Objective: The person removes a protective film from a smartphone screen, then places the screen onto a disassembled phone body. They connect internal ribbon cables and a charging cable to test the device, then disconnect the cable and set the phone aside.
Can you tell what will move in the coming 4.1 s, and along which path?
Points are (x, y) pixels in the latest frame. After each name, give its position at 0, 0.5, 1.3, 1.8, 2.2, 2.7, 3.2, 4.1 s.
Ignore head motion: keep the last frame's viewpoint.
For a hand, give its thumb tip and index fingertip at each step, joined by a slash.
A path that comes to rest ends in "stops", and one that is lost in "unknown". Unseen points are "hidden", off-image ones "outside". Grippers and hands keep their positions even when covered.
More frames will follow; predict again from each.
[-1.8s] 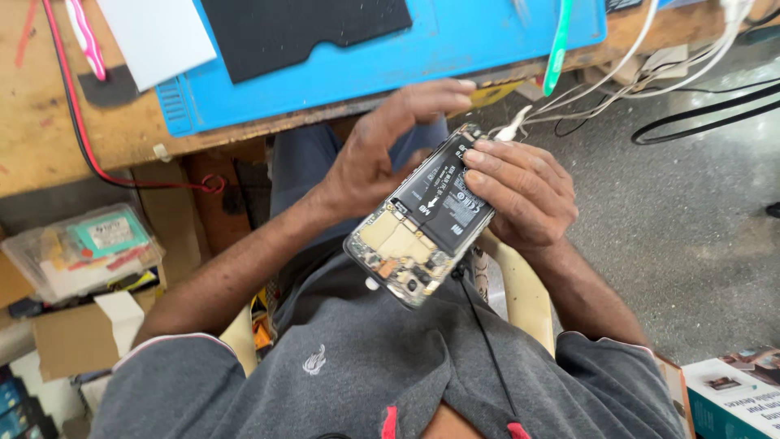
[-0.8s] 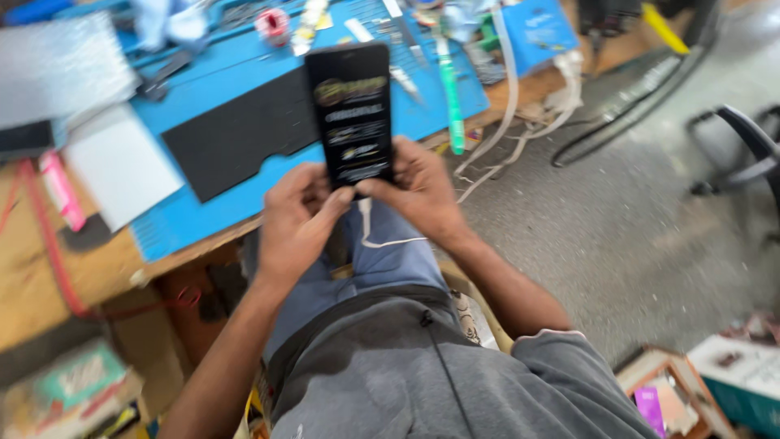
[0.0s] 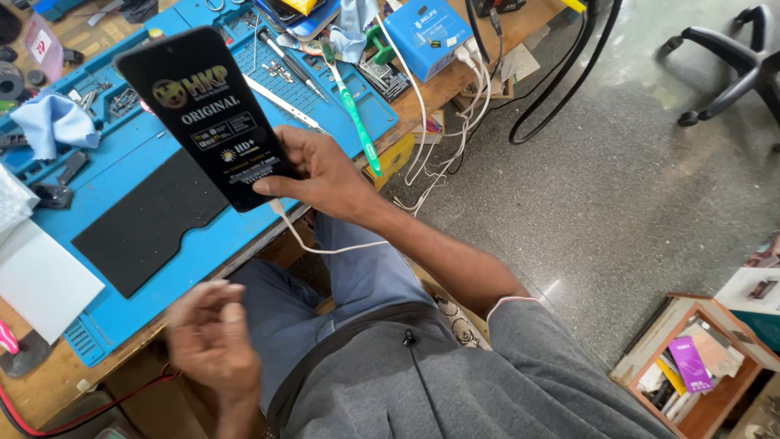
smartphone with open back: (210, 118) (220, 122) (224, 126) (253, 113) (253, 110) (258, 114) (252, 107) (218, 129)
white charging cable: (329, 251) (342, 253) (346, 256) (354, 261) (343, 262) (330, 262) (327, 258) (333, 252)
left hand: (231, 302)/(208, 285) (324, 258)/(324, 244) (378, 286)/(368, 272) (362, 288)/(349, 276) (354, 287)/(344, 280) (346, 285)/(342, 280) (342, 290)/(341, 285) (361, 283)/(361, 273)
right hand: (259, 189)/(251, 158) (267, 186)/(258, 158) (274, 191)/(267, 158) (282, 181)/(268, 139) (282, 180)/(269, 136) (283, 179)/(274, 139) (280, 183)/(268, 141) (267, 194)/(260, 164)

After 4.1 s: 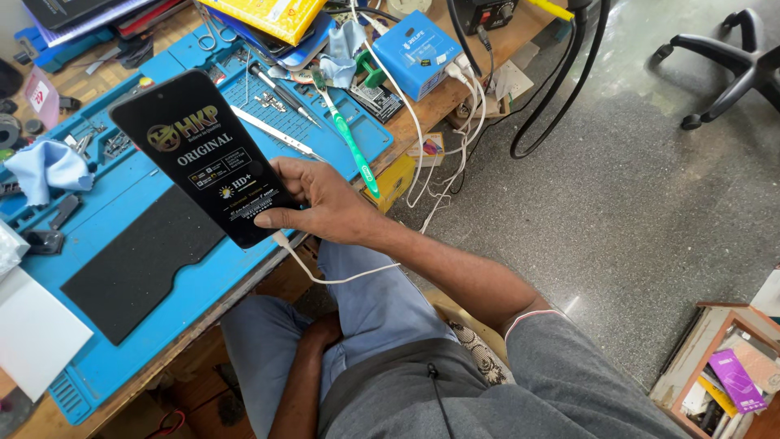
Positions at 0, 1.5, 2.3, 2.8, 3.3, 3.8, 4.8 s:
smartphone with open back: (207, 159) (206, 156) (205, 158) (338, 333) (368, 335) (364, 317) (363, 323)
white charging cable: (335, 282) (335, 281) (337, 284) (404, 219) (342, 232) (340, 230) (346, 238)
left hand: (371, 313)/(371, 303) (367, 314)/(361, 309) (357, 311)/(351, 307) (293, 312)/(327, 292) (350, 303)/(356, 294) (348, 299)/(345, 302) (346, 301)/(343, 307)
right hand: (261, 224)/(254, 193) (262, 222)/(252, 189) (262, 223)/(253, 192) (329, 310)/(330, 286) (371, 297)/(371, 301) (357, 282)/(356, 263) (354, 296)/(353, 285)

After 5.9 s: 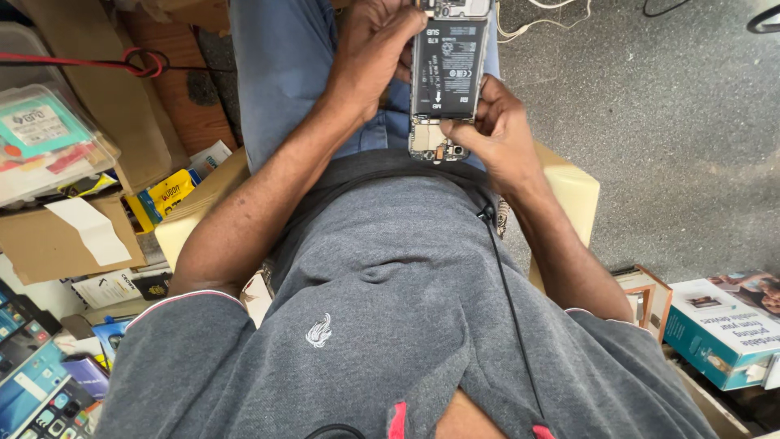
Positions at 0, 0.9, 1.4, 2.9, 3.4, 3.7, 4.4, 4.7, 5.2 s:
smartphone with open back: (446, 71) (444, 78) (468, 114) (473, 109) (417, 67) outside outside outside outside
white charging cable: hidden outside outside hidden (671, 3) outside outside outside outside
left hand: (419, 12)/(429, 30) (420, 13)/(420, 34) (448, 53)/(450, 70) (455, 40)/(460, 53) outside outside outside unknown
right hand: (446, 126)/(450, 90) (459, 117)/(459, 83) (456, 99)/(484, 55) (464, 108)/(483, 60) (584, 105)/(743, 17) (549, 82)/outside outside outside outside

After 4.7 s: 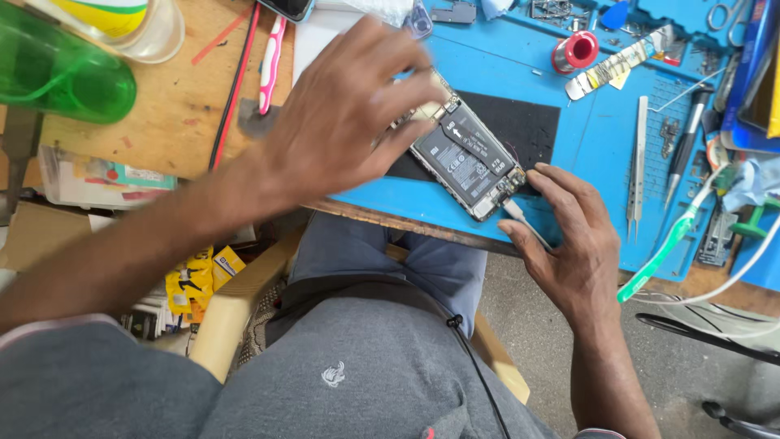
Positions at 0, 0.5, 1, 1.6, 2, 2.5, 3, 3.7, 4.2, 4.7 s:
smartphone with open back: (457, 146) (456, 136) (455, 136) (457, 134) (450, 132) (446, 136) (451, 139) (437, 141) (435, 141) (445, 141)
left hand: (419, 131)/(421, 109) (422, 175)/(434, 127) (426, 174)/(433, 118) (431, 174)/(438, 110) (435, 167)/(434, 110) (443, 209)/(456, 156) (438, 183)/(441, 136) (386, 117)/(373, 91) (387, 118)/(378, 89) (396, 146)/(413, 120)
right hand: (499, 223)/(534, 172) (494, 205)/(518, 149) (475, 208)/(489, 156) (516, 206)/(532, 153) (504, 221)/(529, 174) (488, 232)/(512, 175) (509, 171)/(520, 130) (465, 109)/(472, 103) (464, 77)/(461, 58) (535, 177)/(542, 162)

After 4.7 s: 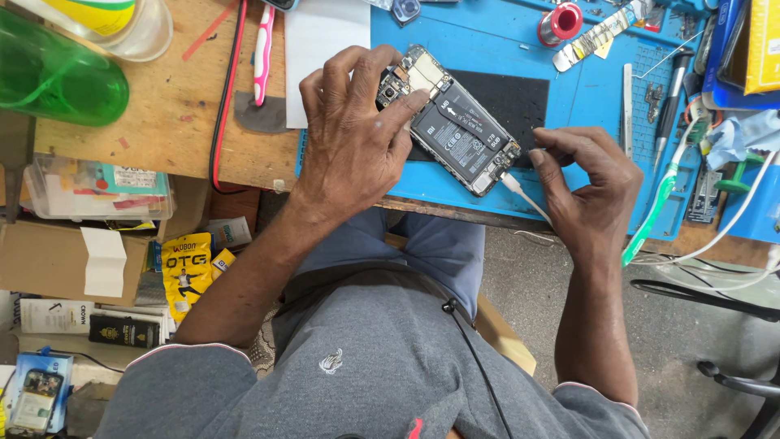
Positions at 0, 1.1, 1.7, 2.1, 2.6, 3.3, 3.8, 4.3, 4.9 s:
smartphone with open back: (448, 122) (458, 136) (451, 138) (452, 130) (446, 130) (448, 127) (448, 127) (449, 126) (456, 137)
left hand: (401, 130)/(417, 103) (409, 138)/(429, 93) (418, 162)/(434, 91) (444, 196)/(472, 133) (459, 202)/(481, 155) (455, 196)/(477, 151) (457, 194)/(480, 138) (458, 198)/(475, 140) (469, 145)/(474, 120)
right hand: (536, 150)/(542, 135) (520, 200)/(533, 171) (488, 201)/(513, 159) (475, 208)/(505, 158) (485, 206)/(519, 154) (505, 210)/(537, 168) (485, 198)/(511, 146) (494, 191)/(530, 142) (503, 182)/(537, 139)

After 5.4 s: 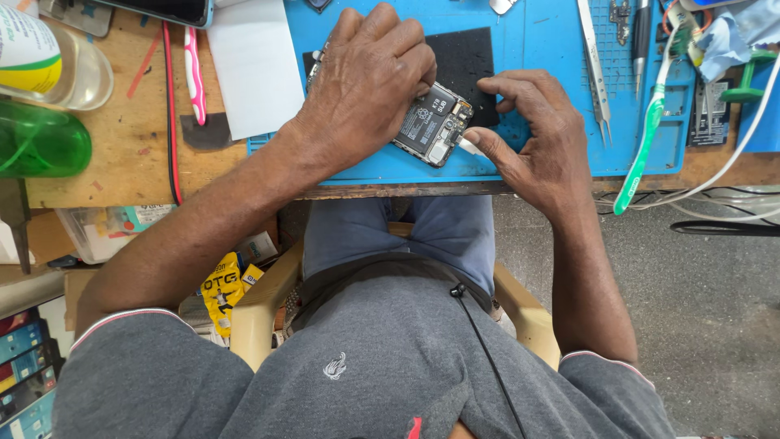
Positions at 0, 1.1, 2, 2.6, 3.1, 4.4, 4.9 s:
smartphone with open back: (400, 105) (398, 103) (392, 98) (397, 106) (392, 98) (409, 132) (420, 137)
white charging cable: (473, 149) (473, 149) (473, 149) (473, 149) (473, 149) (601, 258) (592, 248)
left hand: (417, 77)/(413, 85) (456, 88)/(448, 76) (478, 94)/(473, 82) (454, 67)/(453, 65) (392, 38)/(394, 27) (422, 213)/(446, 150) (432, 209)/(455, 148)
right hand: (461, 139)/(484, 85) (488, 113)/(506, 77) (494, 109)/(511, 76) (493, 109)/(511, 76) (497, 110)/(508, 78) (457, 188)/(471, 166) (462, 177)/(477, 167)

